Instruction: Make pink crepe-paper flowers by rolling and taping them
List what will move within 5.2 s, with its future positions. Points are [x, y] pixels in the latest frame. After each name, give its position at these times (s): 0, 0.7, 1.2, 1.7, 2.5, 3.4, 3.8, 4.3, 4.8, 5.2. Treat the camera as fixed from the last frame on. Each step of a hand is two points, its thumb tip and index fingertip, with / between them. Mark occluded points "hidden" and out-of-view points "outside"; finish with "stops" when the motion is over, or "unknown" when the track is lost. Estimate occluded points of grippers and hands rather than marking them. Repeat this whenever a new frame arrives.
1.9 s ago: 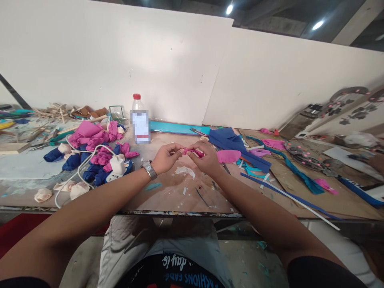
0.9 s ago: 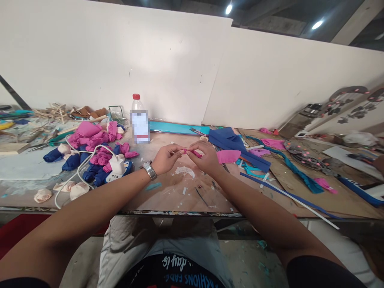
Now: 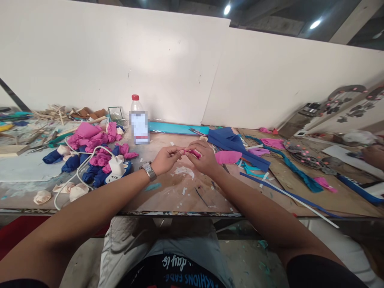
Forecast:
left hand: [186, 151]/[187, 154] [188, 154]/[184, 157] [187, 153]/[185, 157] [186, 152]/[184, 152] [184, 150]/[182, 150] [186, 152]/[184, 150] [186, 152]/[185, 150] [185, 151]/[185, 152] [185, 151]/[182, 147] [185, 152]/[183, 147]

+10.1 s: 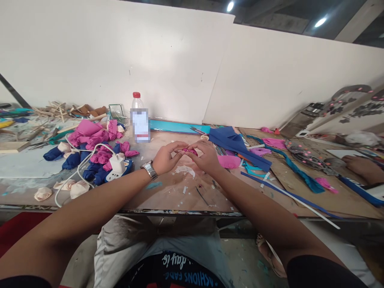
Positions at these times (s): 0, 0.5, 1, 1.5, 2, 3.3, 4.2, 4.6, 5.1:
pink crepe-paper strip: [193, 152] [193, 153] [193, 162] [194, 163] [194, 162] [193, 160] [191, 159] [190, 156] [188, 157]

